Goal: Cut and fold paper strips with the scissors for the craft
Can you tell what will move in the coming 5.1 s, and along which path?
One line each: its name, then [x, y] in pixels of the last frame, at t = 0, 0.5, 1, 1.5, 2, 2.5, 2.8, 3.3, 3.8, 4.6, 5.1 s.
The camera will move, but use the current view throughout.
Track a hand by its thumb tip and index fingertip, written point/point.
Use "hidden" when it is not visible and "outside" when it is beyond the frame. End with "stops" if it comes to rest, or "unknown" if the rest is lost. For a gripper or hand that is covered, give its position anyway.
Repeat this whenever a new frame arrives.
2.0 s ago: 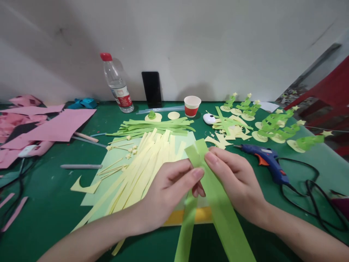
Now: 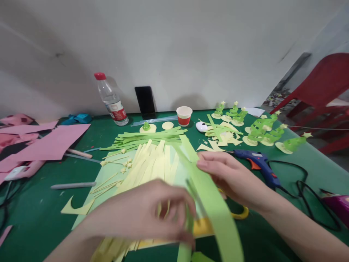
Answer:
wide green paper strip: [212, 198] [193, 195] [193, 200] [191, 186] [189, 178] [186, 174] [188, 167] [185, 170] [191, 185] [193, 195] [183, 191]
left hand: [182, 196]/[180, 201] [187, 173]/[184, 201] [181, 166]/[179, 195] [185, 172]/[181, 196] [183, 169]/[178, 191] [175, 162]/[177, 185] [186, 173]/[180, 197] [178, 165]/[180, 187] [183, 172]/[179, 194] [181, 168]/[178, 191] [182, 168]/[182, 193]
right hand: [190, 166]/[210, 180] [188, 166]/[203, 184] [189, 167]/[200, 188] [188, 166]/[200, 183] [187, 167]/[197, 181] [186, 168]/[196, 183] [188, 166]/[201, 182] [187, 168]/[196, 182] [189, 165]/[196, 182] [191, 164]/[201, 182] [184, 171]/[197, 188]

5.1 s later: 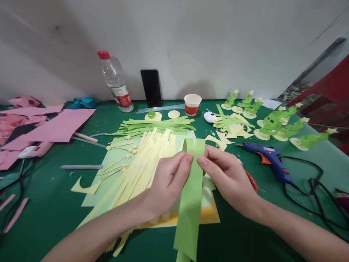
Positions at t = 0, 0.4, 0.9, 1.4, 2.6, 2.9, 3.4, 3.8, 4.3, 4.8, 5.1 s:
wide green paper strip: [193, 178] [191, 166] [196, 165] [195, 160] [199, 160] [199, 160] [197, 152] [203, 149] [198, 142] [200, 139] [190, 140]
left hand: [192, 155]/[191, 181] [185, 149]/[180, 172] [189, 153]/[182, 176] [190, 157]/[180, 180] [195, 163]/[185, 186] [193, 163]/[181, 184] [192, 159]/[182, 181] [189, 154]/[183, 177] [193, 159]/[190, 178] [190, 153]/[189, 169] [191, 156]/[192, 175]
right hand: [195, 158]/[208, 177] [192, 162]/[203, 176] [197, 154]/[208, 174] [193, 161]/[211, 179] [196, 164]/[211, 182] [196, 166]/[211, 184] [198, 157]/[212, 175] [200, 156]/[211, 176] [194, 158]/[204, 169] [201, 150]/[206, 159] [191, 156]/[187, 151]

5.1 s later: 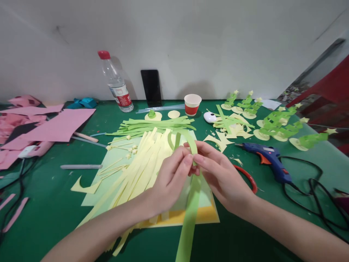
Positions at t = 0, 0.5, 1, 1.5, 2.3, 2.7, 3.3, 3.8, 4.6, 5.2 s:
wide green paper strip: [190, 140] [203, 159] [175, 121] [161, 124] hidden hidden hidden hidden hidden hidden
long green paper strip: [191, 215] [191, 215] [191, 215] [191, 215] [204, 206] hidden hidden hidden [202, 198] [199, 202]
left hand: [191, 156]/[192, 174] [182, 176]/[176, 194] [133, 132]/[127, 139] [126, 124]/[126, 121] [201, 174]/[190, 176] [213, 146]/[225, 159] [219, 158]/[221, 157] [217, 162]/[221, 167] [219, 165]/[232, 165] [220, 167]/[229, 177]
right hand: [191, 156]/[187, 150] [217, 133]/[216, 144] [209, 111]/[207, 114] [197, 125]/[196, 124] [197, 146]/[197, 143] [211, 154]/[210, 157] [225, 152]/[223, 156] [222, 161]/[223, 168] [221, 168]/[224, 170] [220, 164]/[221, 173]

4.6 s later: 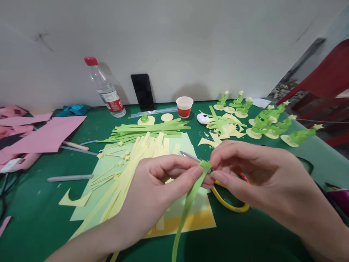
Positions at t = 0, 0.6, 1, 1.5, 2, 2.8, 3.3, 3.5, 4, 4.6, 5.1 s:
long green paper strip: [184, 213] [181, 217] [181, 214] [182, 214] [171, 208] [152, 207] [158, 204] [163, 193] [185, 184] [197, 197] [196, 177]
left hand: [205, 172]/[217, 172] [207, 174]/[215, 184] [211, 179]/[218, 187] [216, 181]/[221, 200] [211, 187]/[210, 197] [189, 202]/[187, 210] [200, 197]/[196, 208] [194, 194]/[189, 201] [191, 194]/[186, 201] [201, 207]/[190, 211] [180, 183]/[168, 190]
right hand: [207, 175]/[210, 178] [207, 171]/[208, 180] [205, 165]/[212, 179] [208, 165]/[218, 180] [216, 158]/[229, 172] [227, 163]/[237, 177] [216, 180]/[228, 200] [227, 172]/[241, 191] [223, 176]/[220, 182] [204, 199]/[216, 220] [227, 181]/[242, 198]

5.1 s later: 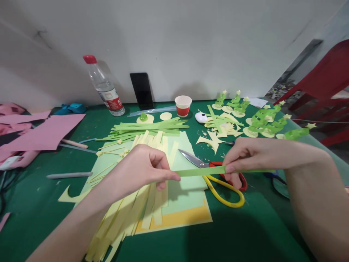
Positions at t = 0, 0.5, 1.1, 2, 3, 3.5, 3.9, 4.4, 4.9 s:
long green paper strip: [194, 172] [197, 183] [204, 183] [210, 194] [213, 161] [210, 180] [186, 187] [159, 188] [153, 202]
left hand: [178, 178]/[165, 185] [191, 187]/[184, 195] [187, 186]/[181, 202] [183, 194]/[182, 217] [182, 158]/[184, 151] [170, 155]/[185, 149] [176, 146]/[191, 147] [189, 161]/[193, 171] [194, 177]/[195, 185]
right hand: [223, 175]/[236, 192] [202, 183]/[209, 202] [209, 187]/[215, 202] [215, 190]/[229, 213] [225, 160]/[230, 177] [189, 180]/[194, 188] [184, 164]/[190, 168] [189, 164]/[194, 164] [194, 169]/[202, 172]

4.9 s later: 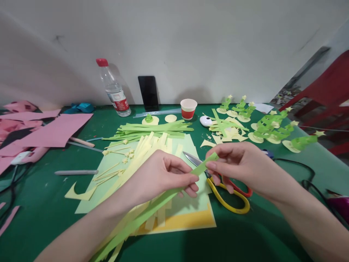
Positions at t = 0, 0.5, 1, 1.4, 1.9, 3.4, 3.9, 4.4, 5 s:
long green paper strip: [161, 202] [161, 205] [180, 202] [208, 197] [201, 192] [172, 206] [171, 203] [186, 189] [208, 171]
left hand: [201, 179]/[203, 188] [205, 189]/[202, 199] [201, 191]/[197, 210] [212, 204]/[206, 224] [204, 201]/[200, 215] [210, 186]/[219, 202] [197, 196]/[207, 198] [189, 191]/[197, 200] [190, 184]/[197, 188]
right hand: [201, 172]/[209, 175] [210, 173]/[210, 177] [205, 189]/[203, 194] [227, 196]/[227, 197] [209, 187]/[209, 193] [211, 181]/[213, 192] [212, 187]/[219, 194] [240, 173]/[256, 178] [269, 139]/[244, 137]

